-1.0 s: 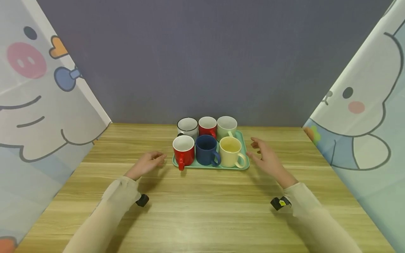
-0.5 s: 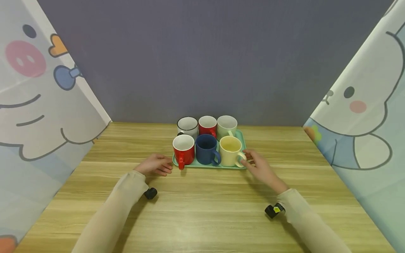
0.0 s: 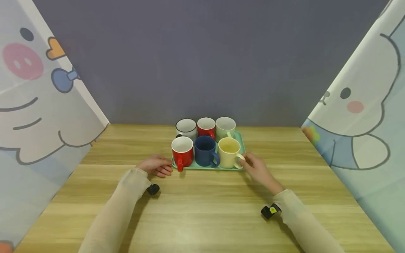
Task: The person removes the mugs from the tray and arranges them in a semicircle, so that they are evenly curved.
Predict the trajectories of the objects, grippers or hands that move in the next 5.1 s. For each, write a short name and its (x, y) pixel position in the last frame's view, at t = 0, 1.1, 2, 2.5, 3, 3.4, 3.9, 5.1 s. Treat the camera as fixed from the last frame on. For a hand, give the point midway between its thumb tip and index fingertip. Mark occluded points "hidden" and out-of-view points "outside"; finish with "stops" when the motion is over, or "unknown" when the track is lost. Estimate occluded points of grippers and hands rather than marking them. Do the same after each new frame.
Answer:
yellow mug: (228, 153) (229, 151) (248, 149) (260, 151) (264, 158) (264, 160) stops
right hand: (240, 162) (242, 161) (263, 160) (276, 162) (282, 169) (282, 171) (282, 175) (290, 159)

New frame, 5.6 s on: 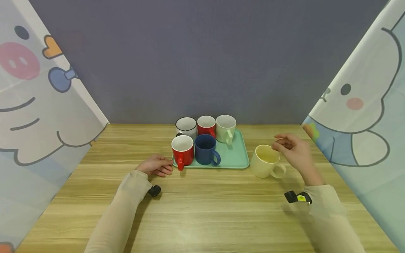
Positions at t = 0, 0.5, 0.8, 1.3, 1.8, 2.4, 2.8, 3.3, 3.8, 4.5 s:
dark blue mug: (205, 150) (205, 150) (205, 150) (205, 150) (205, 150) (205, 149) (205, 149) (207, 148) (213, 141) (226, 132)
right hand: (277, 142) (240, 146) (226, 152) (215, 157) (212, 158) (213, 159) (215, 158) (218, 154) (226, 147) (241, 138)

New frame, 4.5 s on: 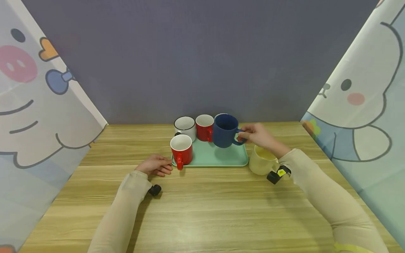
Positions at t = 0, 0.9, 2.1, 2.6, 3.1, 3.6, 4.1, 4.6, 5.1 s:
dark blue mug: (225, 131) (252, 124) (270, 132) (275, 138) (272, 142) stops
right hand: (240, 135) (268, 129) (287, 138) (291, 145) (289, 150) (286, 151) (286, 153) (287, 150) (292, 137)

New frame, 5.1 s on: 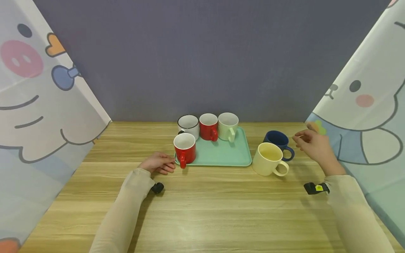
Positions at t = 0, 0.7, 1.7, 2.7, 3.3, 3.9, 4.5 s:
red mug with white interior: (185, 148) (185, 148) (185, 148) (187, 147) (192, 146) (197, 144) (204, 134)
right hand: (298, 138) (257, 144) (192, 167) (188, 164) (203, 158) (209, 157) (219, 145)

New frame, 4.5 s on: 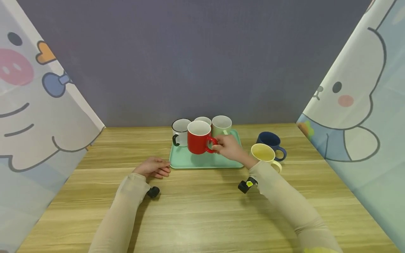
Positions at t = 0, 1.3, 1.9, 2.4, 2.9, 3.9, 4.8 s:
red mug with white interior: (199, 137) (230, 115) (252, 112) (265, 113) (275, 116) (280, 132) (282, 139)
right hand: (213, 148) (244, 126) (266, 123) (278, 125) (288, 127) (293, 143) (295, 153)

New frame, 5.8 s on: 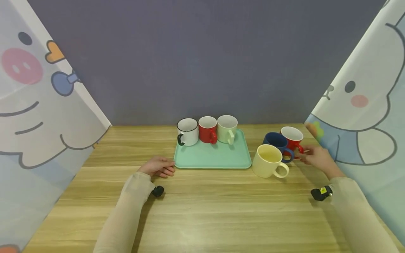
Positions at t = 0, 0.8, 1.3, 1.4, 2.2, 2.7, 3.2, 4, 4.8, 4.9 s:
pale green mug: (227, 129) (227, 129) (227, 129) (227, 129) (227, 129) (227, 129) (227, 129) (227, 130) (229, 123) (230, 121)
right hand: (304, 155) (311, 137) (288, 128) (283, 126) (244, 129) (232, 133) (232, 135) (229, 135) (234, 129) (236, 128)

